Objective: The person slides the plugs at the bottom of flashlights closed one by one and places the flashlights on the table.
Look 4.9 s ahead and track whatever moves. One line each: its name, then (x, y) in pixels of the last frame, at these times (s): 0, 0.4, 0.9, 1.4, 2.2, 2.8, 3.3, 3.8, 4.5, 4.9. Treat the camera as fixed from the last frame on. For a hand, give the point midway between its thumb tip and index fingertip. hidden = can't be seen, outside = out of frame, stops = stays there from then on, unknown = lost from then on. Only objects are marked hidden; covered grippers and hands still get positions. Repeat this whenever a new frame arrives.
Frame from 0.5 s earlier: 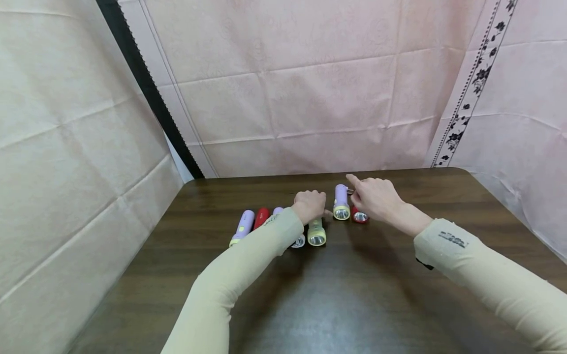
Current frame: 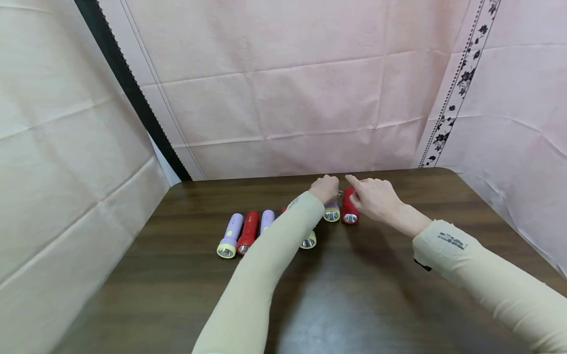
purple flashlight with yellow rim: (331, 206) (332, 209) (330, 190) (326, 182) (325, 186) (325, 186) (326, 184) (324, 213) (325, 230) (324, 228)
left hand: (334, 193) (337, 193) (333, 186) (324, 181) (324, 184) (324, 185) (327, 184) (332, 190) (328, 211) (330, 210)
right hand: (349, 185) (354, 187) (356, 183) (353, 189) (338, 196) (337, 191) (340, 187) (342, 186) (344, 190) (347, 188)

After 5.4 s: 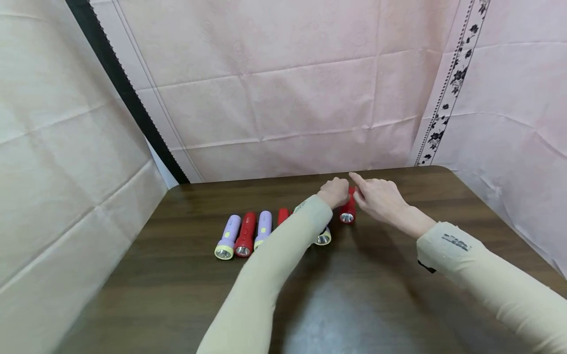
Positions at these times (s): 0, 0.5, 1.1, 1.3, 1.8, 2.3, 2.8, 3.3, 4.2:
red flashlight: (348, 206) (351, 208) (349, 176) (346, 173) (340, 175) (338, 176) (340, 178) (340, 194) (341, 229)
left hand: (344, 194) (353, 190) (347, 174) (343, 172) (338, 175) (336, 176) (339, 179) (348, 180) (345, 213)
right hand: (353, 181) (360, 183) (367, 172) (365, 174) (354, 183) (349, 182) (351, 179) (361, 176) (358, 181)

